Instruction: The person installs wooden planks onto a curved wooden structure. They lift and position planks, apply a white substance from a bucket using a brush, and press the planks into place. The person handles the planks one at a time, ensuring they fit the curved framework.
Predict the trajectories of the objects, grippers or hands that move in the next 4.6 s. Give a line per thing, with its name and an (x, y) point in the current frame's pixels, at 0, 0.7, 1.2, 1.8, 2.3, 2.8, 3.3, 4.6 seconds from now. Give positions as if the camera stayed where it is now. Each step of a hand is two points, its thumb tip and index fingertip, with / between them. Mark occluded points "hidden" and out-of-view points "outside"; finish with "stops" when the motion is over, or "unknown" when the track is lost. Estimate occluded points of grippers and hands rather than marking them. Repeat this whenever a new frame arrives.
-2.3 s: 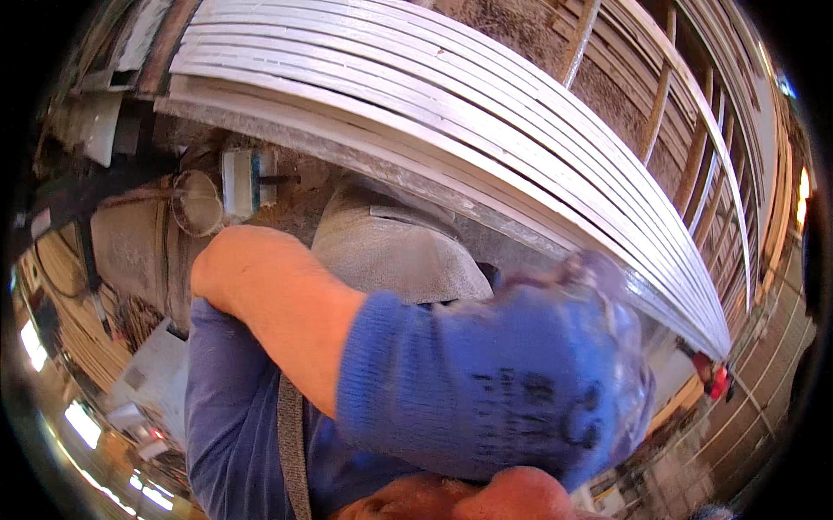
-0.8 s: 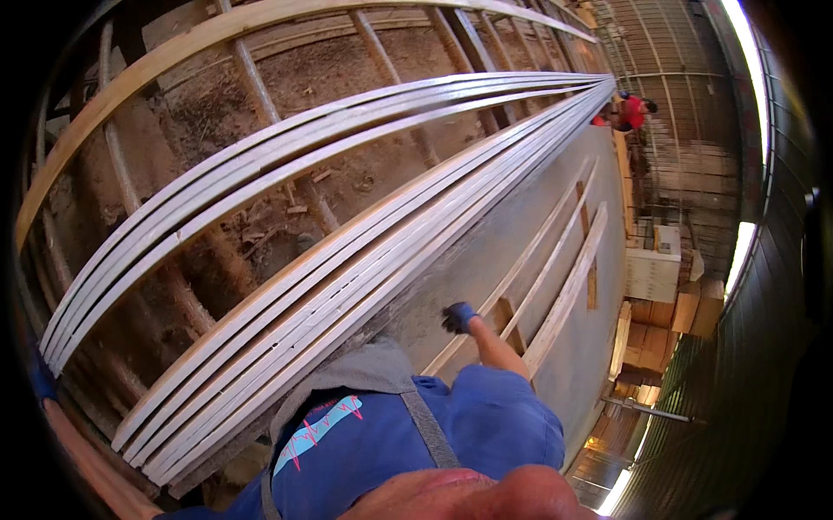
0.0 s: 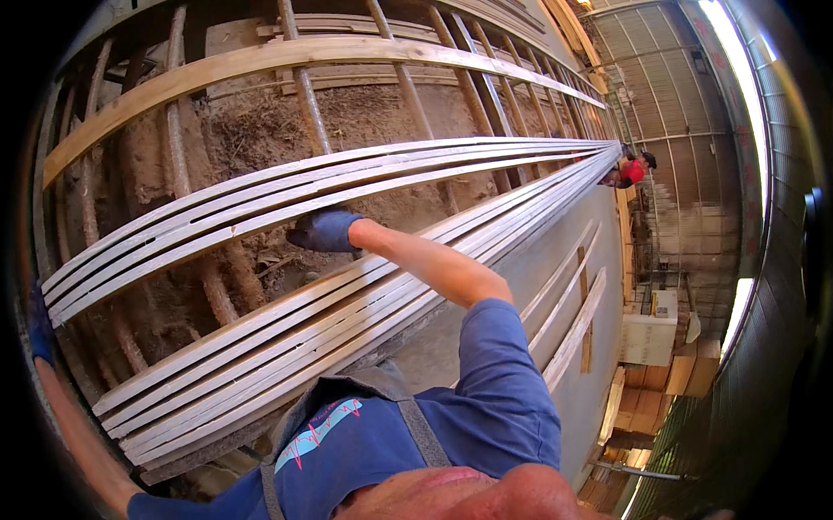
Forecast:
bundle of four wooden planks: (312, 182) (235, 183) (302, 178) (188, 216) (180, 127) (146, 148) (164, 218) (136, 241)
left hand: (39, 278)/(43, 267) (33, 248)/(38, 242) (40, 295)/(44, 283) (52, 294)/(53, 284) (40, 207)/(42, 205) unknown
right hand: (289, 237)/(294, 228) (288, 206)/(285, 193) (286, 222)/(281, 207) (302, 193)/(299, 214) (279, 113)/(266, 122) (292, 122)/(278, 128) (306, 241)/(309, 221) (302, 219)/(305, 203)

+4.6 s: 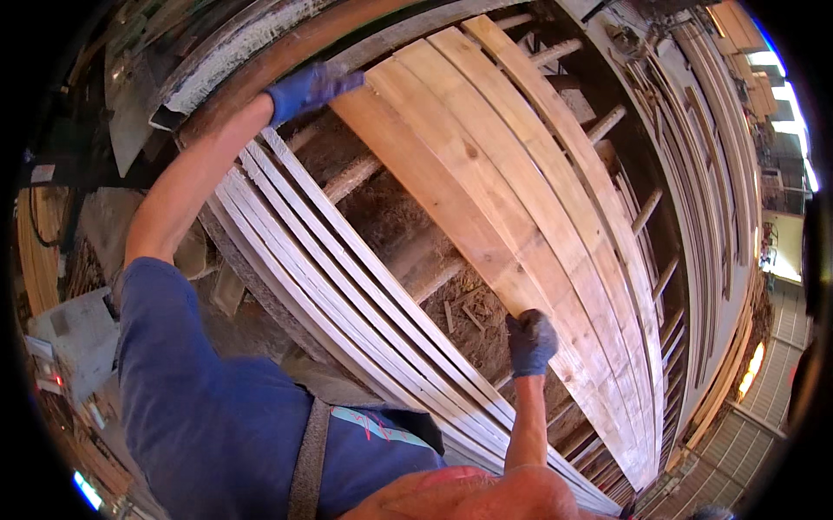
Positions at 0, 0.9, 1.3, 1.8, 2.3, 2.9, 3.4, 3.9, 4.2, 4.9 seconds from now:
bundle of four wooden planks: (527, 240) (625, 236) stops
bundle of three wooden planks: (391, 292) (426, 282) (519, 250) (540, 258) (572, 276) (550, 256) (517, 280) (517, 280) (517, 280) (539, 262)
pair of wooden planks: (371, 312) (371, 312) (371, 312) (371, 312) (371, 312) (371, 312) (440, 266) (438, 290) (448, 288) (446, 284)
reddish wooden plank with a knot: hidden hidden hidden (373, 340) (373, 340) (373, 340) (402, 292) (392, 309) (403, 313) (401, 312)
left hand: (348, 83)/(347, 74) (317, 61)/(311, 85) (404, 52)/(393, 42) (361, 27)/(373, 24) (397, 31)/(389, 24) (376, 47)/(382, 40) (300, 98)/(310, 91) (292, 144)/(286, 119) (284, 143)/(292, 122) (282, 129)/(287, 119)
right hand: (508, 324)/(522, 322) (599, 312)/(605, 303) (471, 366)/(479, 354) (541, 319)/(522, 314) (557, 292)/(552, 288) (545, 331)/(533, 321) (455, 408)/(443, 399) (459, 419)/(450, 409) (469, 391)/(474, 379) (472, 364)/(483, 352)

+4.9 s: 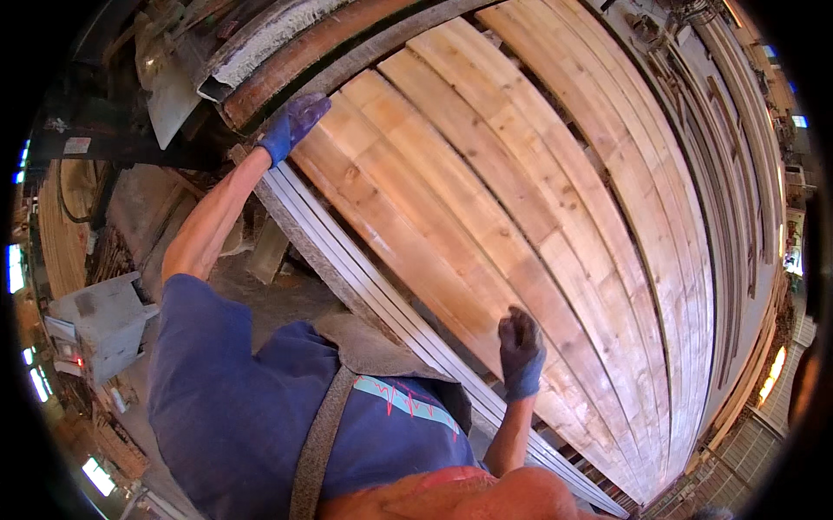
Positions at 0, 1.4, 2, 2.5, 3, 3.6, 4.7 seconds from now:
bundle of three wooden planks: (566, 201) (607, 332) stops
pair of wooden planks: (482, 240) (478, 209) (478, 209) (478, 209) (478, 209) (478, 209) (475, 229)
reddish wooden plank with a knot: (436, 279) (450, 245) (519, 197) (471, 204) (432, 273) (425, 287) (458, 246)
bundle of narrow wooden strips: (384, 305) (384, 305) (384, 305) (384, 305) (384, 305) (389, 307) (377, 265)
left hand: (323, 104)/(327, 96) (311, 29)/(311, 6) (430, 40)/(420, 26) (364, 32)/(360, 4) (308, 159)/(305, 129) (296, 127)/(296, 113) (273, 116)/(274, 101)
right hand: (507, 322)/(517, 309) (565, 417)/(569, 405) (593, 335)/(582, 329) (579, 386)/(564, 388) (500, 385)/(508, 391) (477, 391)/(485, 398) (506, 368)/(507, 368)

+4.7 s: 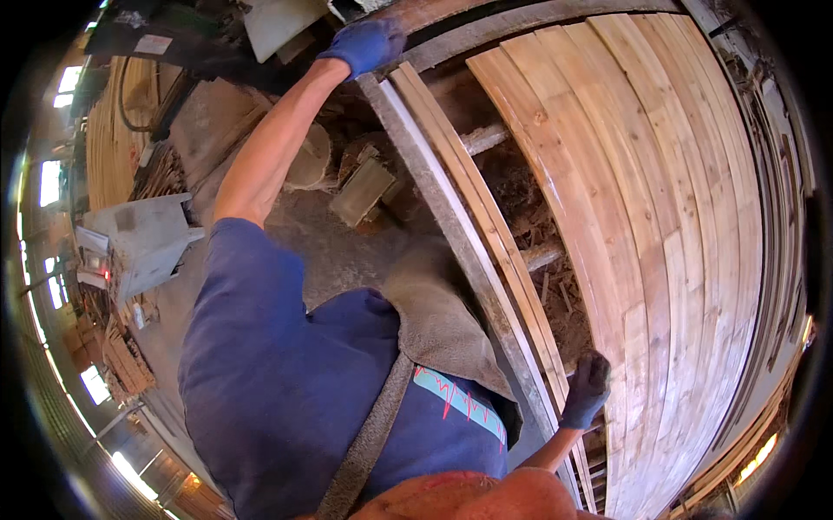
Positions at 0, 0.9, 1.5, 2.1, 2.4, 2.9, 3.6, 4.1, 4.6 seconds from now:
pair of wooden planks: (601, 214) (615, 239) stops
reddish wooden plank with a knot: (573, 227) (587, 251) stops
bundle of narrow wooden strips: (482, 227) (516, 267) (548, 316) (567, 336) (566, 329) (551, 312) (538, 255) (553, 263) (564, 295)
left hand: (408, 46)/(408, 32) (404, 60)/(405, 52) (426, 52)/(432, 44) (418, 48)/(432, 41) (411, 36)/(426, 31) (411, 46)/(425, 41) (441, 66)/(444, 54) (513, 195)/(530, 146) (514, 213)/(540, 184)
right hand: (585, 360)/(586, 361) (507, 392)/(509, 391) (563, 411)/(565, 404) (578, 396)/(582, 389) (580, 394)/(582, 386) (558, 389)/(563, 397) (582, 396)/(578, 385) (590, 393)/(585, 381) (585, 387)/(582, 376)

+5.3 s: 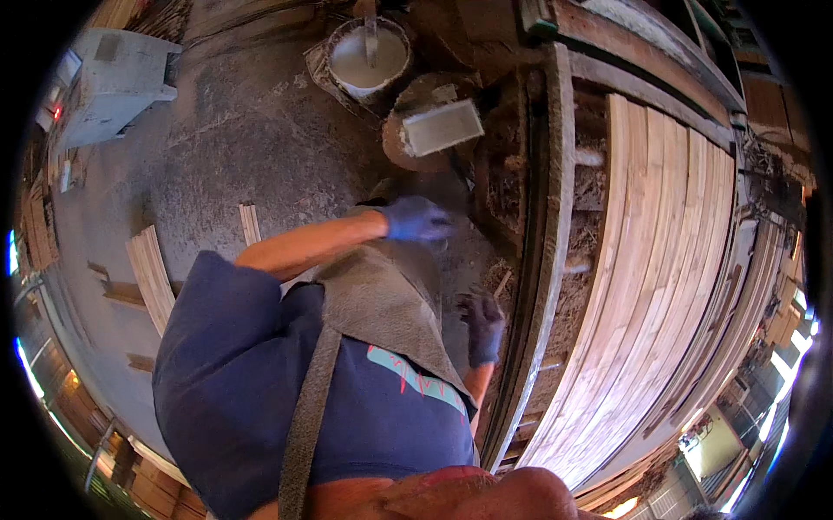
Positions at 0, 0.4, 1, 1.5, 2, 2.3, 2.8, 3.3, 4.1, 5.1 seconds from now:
rectangular glue applicator box with handle: (441, 129) (441, 129) (441, 129) (441, 129) (441, 129) (437, 110) (385, 52) (347, 73) (374, 95) (411, 98)
small glue scraper: hidden hidden hidden (424, 84) (468, 262) (467, 213) hidden hidden (460, 151) (427, 137)
left hand: (448, 235)/(444, 230) (309, 169)/(313, 176) (243, 194)/(250, 199) (343, 174)/(344, 179) (456, 174)/(462, 178) (456, 153)/(463, 160) (370, 115)/(376, 120) (333, 133)/(337, 139) (360, 147)/(359, 154) (390, 152)/(382, 159)
right hand: (479, 301)/(477, 294) (370, 167)/(371, 150) (411, 131)/(418, 125) (392, 112)/(399, 115) (460, 283)/(461, 282) (468, 232)/(467, 233) (470, 152)/(479, 155) (463, 135)/(469, 141) (471, 167)/(466, 169) (436, 162)/(438, 140)

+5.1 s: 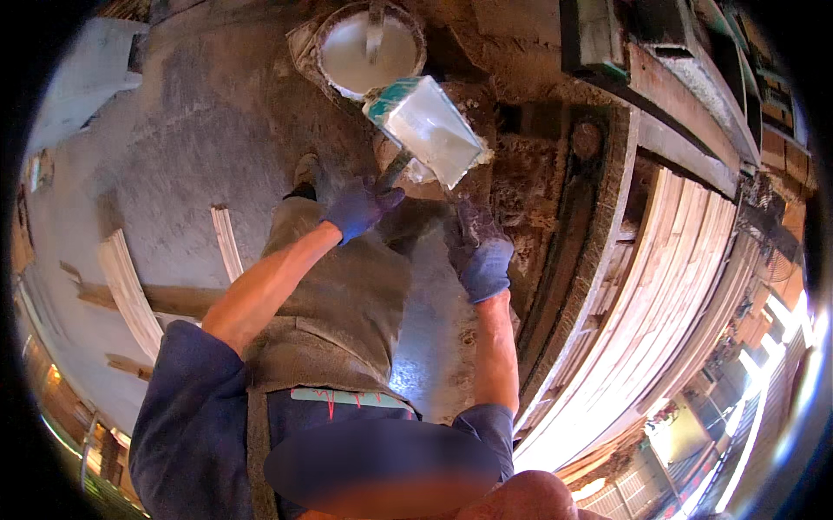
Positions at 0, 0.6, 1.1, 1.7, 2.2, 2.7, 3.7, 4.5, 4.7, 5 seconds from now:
rectangular glue applicator box with handle: (426, 130) (388, 95) (336, 97) (340, 114) (364, 126) (431, 143) (349, 103) (376, 128) (395, 127) (412, 110)
small glue scraper: (449, 195) (486, 175) (469, 159) (451, 185) (447, 170) (451, 173) (459, 178) (467, 165) (465, 170) (441, 180)
left hand: (396, 196)/(384, 198) (368, 174)/(371, 178) (323, 174)/(331, 167) (328, 181)/(328, 188) (348, 198)/(352, 199) (409, 209)/(399, 217) (333, 178)/(342, 180) (358, 199)/(361, 203) (380, 198)/(377, 203) (394, 178)/(384, 186)
right hand: (459, 228)/(464, 203) (506, 210)/(512, 202) (468, 181)/(474, 178) (468, 204)/(464, 206) (465, 199)/(459, 189) (480, 238)/(483, 219) (478, 202)/(476, 207) (483, 196)/(480, 186) (486, 212)/(490, 196) (471, 241)/(462, 218)

